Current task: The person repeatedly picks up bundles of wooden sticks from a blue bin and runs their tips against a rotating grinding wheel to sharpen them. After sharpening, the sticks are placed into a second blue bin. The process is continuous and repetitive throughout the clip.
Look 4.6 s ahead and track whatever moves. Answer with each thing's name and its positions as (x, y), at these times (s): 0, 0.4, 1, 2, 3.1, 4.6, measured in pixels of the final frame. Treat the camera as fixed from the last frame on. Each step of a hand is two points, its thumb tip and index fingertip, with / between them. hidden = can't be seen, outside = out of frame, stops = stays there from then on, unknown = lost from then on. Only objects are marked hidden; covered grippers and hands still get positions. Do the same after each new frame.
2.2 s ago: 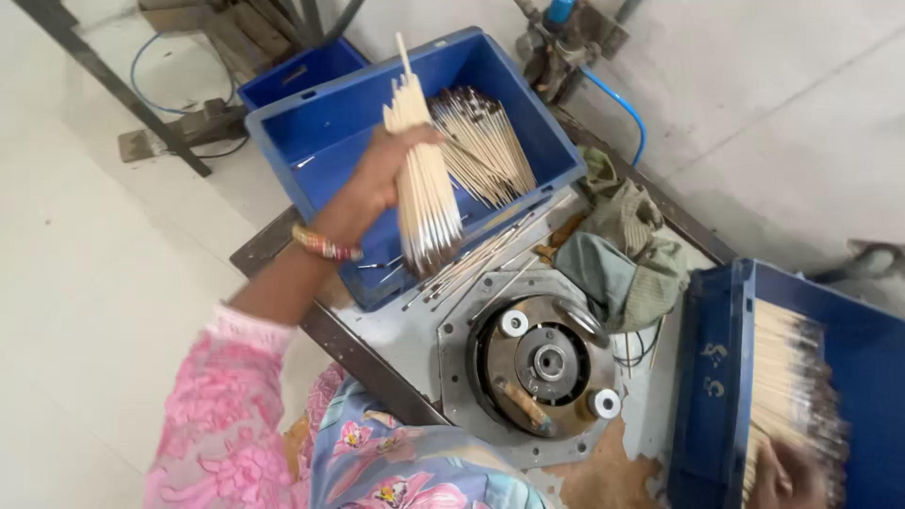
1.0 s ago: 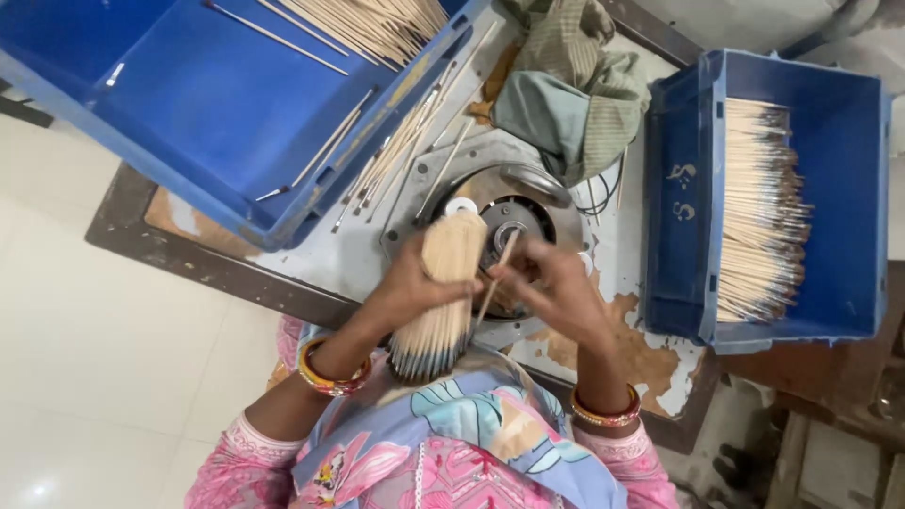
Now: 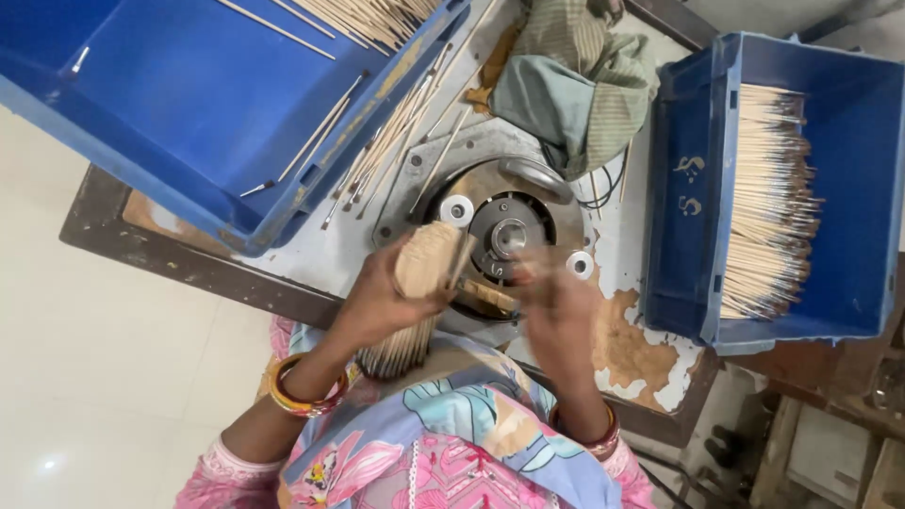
large bundle of wooden brush sticks: (414, 297) (399, 302) (425, 298) (408, 273) (405, 288) (421, 293)
small bundle of wooden brush sticks: (527, 248) (540, 234) (553, 270) (612, 257) (574, 244) (560, 274)
left hand: (449, 302)/(439, 246) (424, 278)/(419, 258) (463, 296)/(457, 249) (431, 245)/(424, 226) (439, 273)/(430, 254) (461, 289)/(456, 251)
right hand: (525, 275)/(518, 273) (540, 250)/(549, 232) (556, 292)/(540, 281) (592, 260)/(581, 255) (543, 264)/(538, 254) (543, 281)/(539, 275)

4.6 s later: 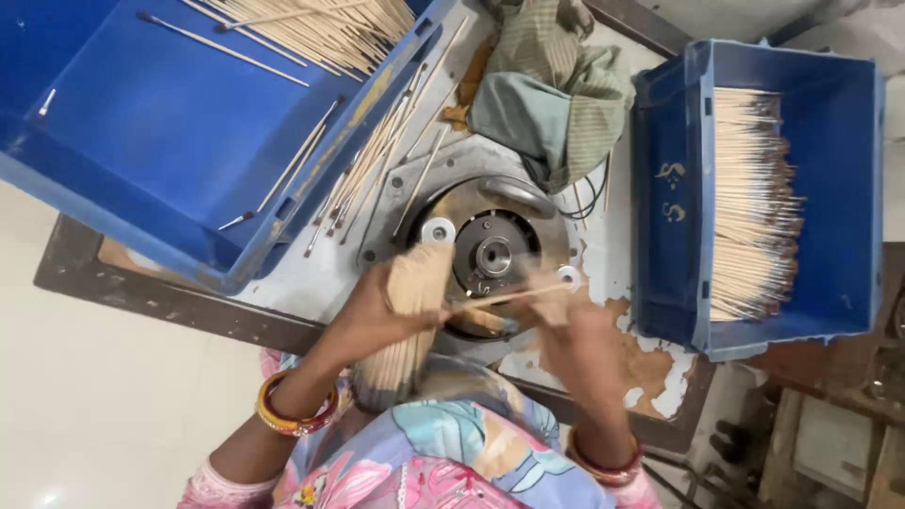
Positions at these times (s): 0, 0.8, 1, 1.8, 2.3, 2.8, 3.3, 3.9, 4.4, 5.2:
large bundle of wooden brush sticks: (406, 320) (409, 321) (391, 332) (393, 333) (415, 318) (375, 337) (400, 321) (412, 323) (381, 333) (384, 332)
small bundle of wooden brush sticks: (544, 293) (539, 295) (508, 248) (500, 250) (464, 305) (497, 253) (525, 245) (471, 304) (499, 258) (492, 254)
left hand: (445, 314)/(439, 275) (445, 321)/(446, 277) (418, 313)/(417, 281) (423, 313)/(422, 279) (448, 325)/(450, 277) (392, 307)/(387, 282) (431, 295)/(420, 274) (439, 334)/(445, 284) (403, 309)/(397, 282) (404, 308)/(400, 284)
right hand: (527, 301)/(523, 294) (521, 303)/(519, 295) (527, 278)/(533, 252) (529, 274)/(530, 252) (487, 325)/(484, 305) (515, 269)/(515, 241) (539, 271)/(540, 260) (482, 327)/(484, 305) (515, 274)/(513, 253) (515, 276)/(514, 244)

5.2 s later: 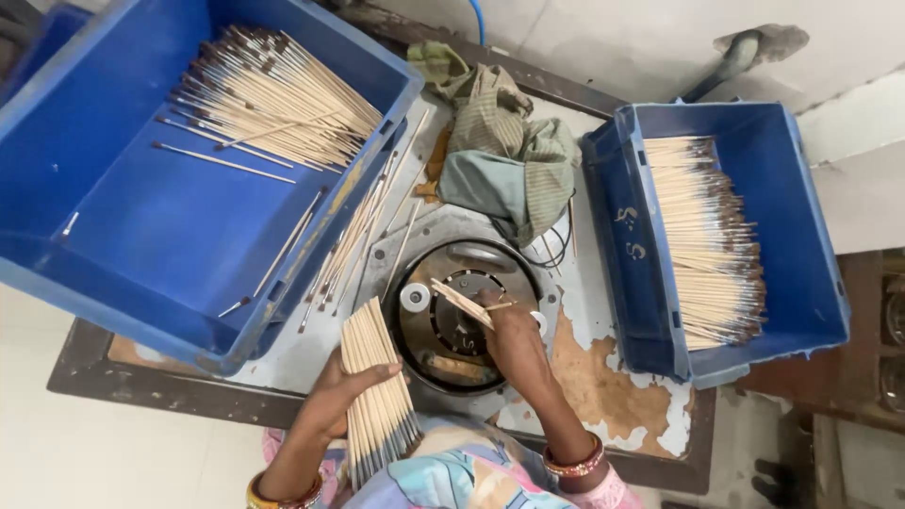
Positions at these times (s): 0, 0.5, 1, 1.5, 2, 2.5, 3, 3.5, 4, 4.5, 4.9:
large bundle of wooden brush sticks: (376, 390) (390, 377) (389, 381) (374, 386) (392, 382) (373, 384) (380, 385) (403, 372) (375, 390) (390, 368) (377, 386)
small bundle of wooden brush sticks: (468, 305) (492, 297) (459, 332) (470, 301) (513, 321) (478, 316) (477, 312) (447, 353) (472, 310) (488, 302) (481, 317)
left hand: (392, 365)/(388, 343) (416, 353)/(406, 329) (420, 372)/(415, 343) (395, 371)/(381, 337) (425, 364)/(423, 332) (396, 368)/(390, 345) (397, 351)/(390, 334) (428, 375)/(427, 335) (392, 367)/(387, 347) (418, 354)/(410, 330) (398, 364)/(390, 345)
right hand: (491, 323)/(486, 294) (513, 323)/(509, 299) (460, 354)/(457, 326) (492, 323)/(489, 292) (503, 349)/(504, 334) (479, 325)/(476, 308) (500, 321)/(497, 292) (457, 371)/(458, 347) (488, 319)/(485, 301) (507, 323)/(507, 306) (480, 330)/(479, 305)

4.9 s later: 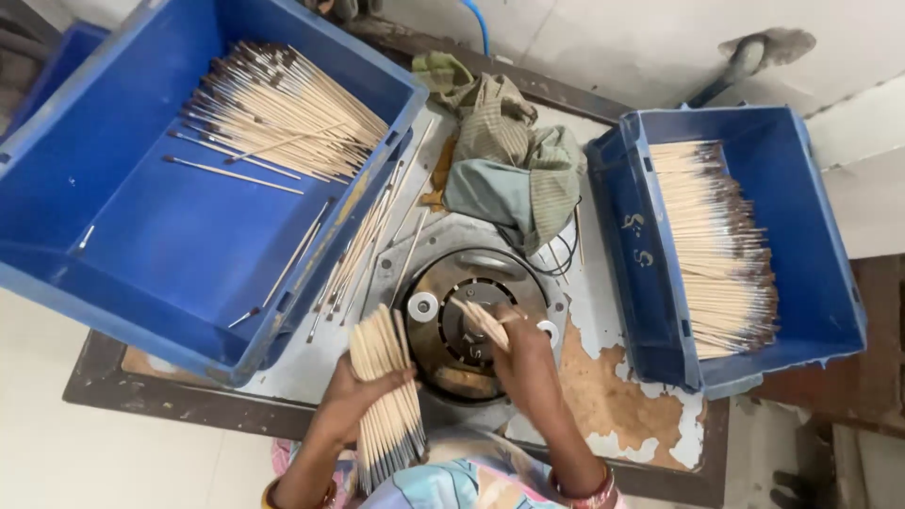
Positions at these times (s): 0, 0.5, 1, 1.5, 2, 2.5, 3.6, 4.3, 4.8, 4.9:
large bundle of wooden brush sticks: (386, 396) (389, 397) (413, 387) (386, 399) (398, 383) (395, 396) (394, 383) (405, 390) (379, 407) (388, 400)
small bundle of wooden brush sticks: (489, 327) (482, 323) (455, 372) (479, 322) (509, 317) (485, 341) (552, 329) (470, 373) (480, 328) (495, 324)
left hand: (407, 374)/(399, 355) (403, 356)/(396, 341) (438, 392)/(441, 355) (399, 374)/(392, 354) (427, 375)/(418, 349) (420, 383)/(410, 351) (425, 373)/(416, 356) (437, 387)/(435, 353) (397, 385)/(392, 365) (409, 386)/(402, 365)
right hand: (489, 340)/(487, 315) (508, 336)/(503, 301) (468, 387)/(462, 361) (494, 333)/(492, 312) (523, 343)/(513, 315) (473, 356)/(478, 330) (515, 354)/(515, 334) (469, 389)/(473, 369) (495, 342)/(496, 315) (497, 342)/(497, 321)

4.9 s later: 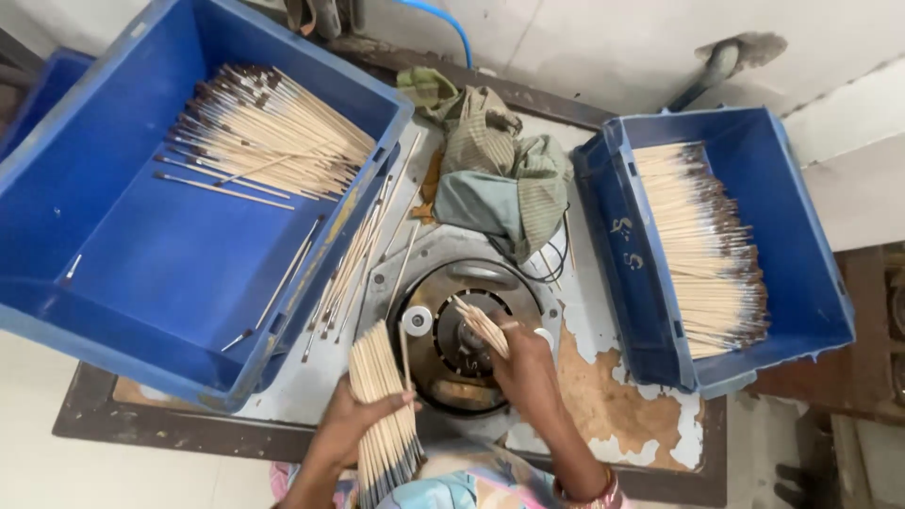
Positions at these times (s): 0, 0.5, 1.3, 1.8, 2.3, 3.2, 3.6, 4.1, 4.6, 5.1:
large bundle of wooden brush sticks: (383, 411) (387, 407) (393, 411) (394, 404) (377, 412) (377, 414) (395, 400) (381, 404) (382, 404) (410, 399)
small bundle of wooden brush sticks: (486, 329) (475, 334) (479, 333) (445, 379) (472, 326) (467, 330) (509, 356) (477, 336) (475, 336) (451, 389)
left hand: (404, 396)/(397, 375) (405, 374)/(396, 359) (409, 385)/(403, 367) (431, 402)/(427, 359) (386, 391)/(378, 373) (389, 389)/(386, 369) (435, 385)/(425, 349) (402, 396)/(391, 373) (401, 383)/(392, 366) (435, 403)/(434, 367)
right hand: (490, 347)/(489, 326) (504, 354)/(498, 314) (508, 347)/(505, 322) (449, 380)/(456, 360) (489, 342)/(488, 311) (486, 340)/(484, 314) (485, 366)/(493, 350) (482, 351)/(478, 323) (498, 346)/(491, 311) (460, 399)/(455, 371)

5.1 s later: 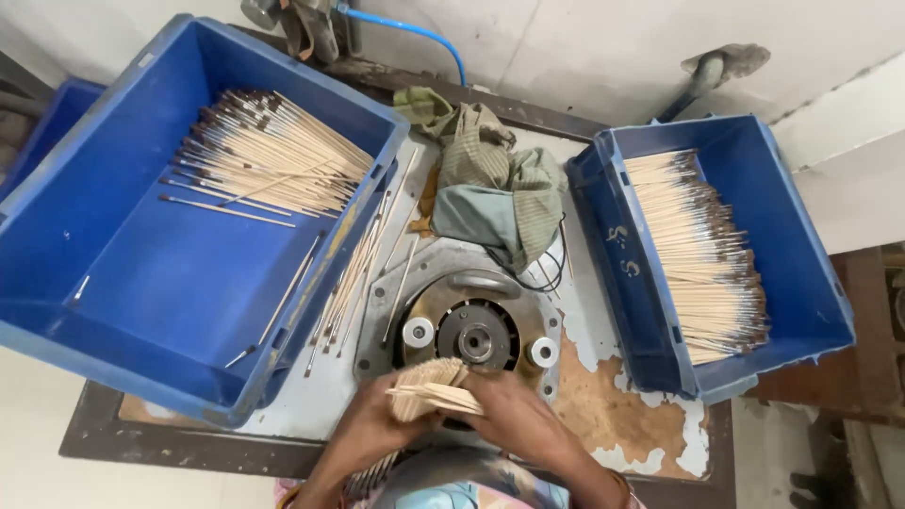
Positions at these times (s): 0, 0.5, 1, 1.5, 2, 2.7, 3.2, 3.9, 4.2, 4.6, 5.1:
large bundle of wooden brush sticks: (410, 410) (373, 432) (387, 403) (387, 418) (378, 418) (389, 417) (394, 409) (414, 418) (413, 419) (381, 423) (375, 424)
small bundle of wooden brush sticks: (450, 399) (466, 342) (493, 331) (459, 370) (472, 340) (481, 345) (491, 351) (496, 361) (497, 359) (495, 403) (694, 322)
left hand: (434, 413)/(433, 378) (392, 411)/(375, 389) (421, 392)/(414, 376) (414, 414)/(403, 385) (389, 392)/(381, 381) (410, 387)/(399, 371) (419, 400)/(415, 383) (444, 420)/(437, 391) (443, 417)/(428, 388) (397, 405)/(393, 379) (391, 410)/(385, 389)
right hand: (459, 409)/(454, 381) (485, 350)/(482, 328) (501, 359)/(502, 331) (462, 386)/(463, 358) (489, 350)/(486, 321) (501, 355)/(498, 323) (474, 362)/(474, 354) (466, 370)/(475, 376) (470, 362)/(467, 364) (479, 448)/(472, 431) (708, 339)/(699, 322)

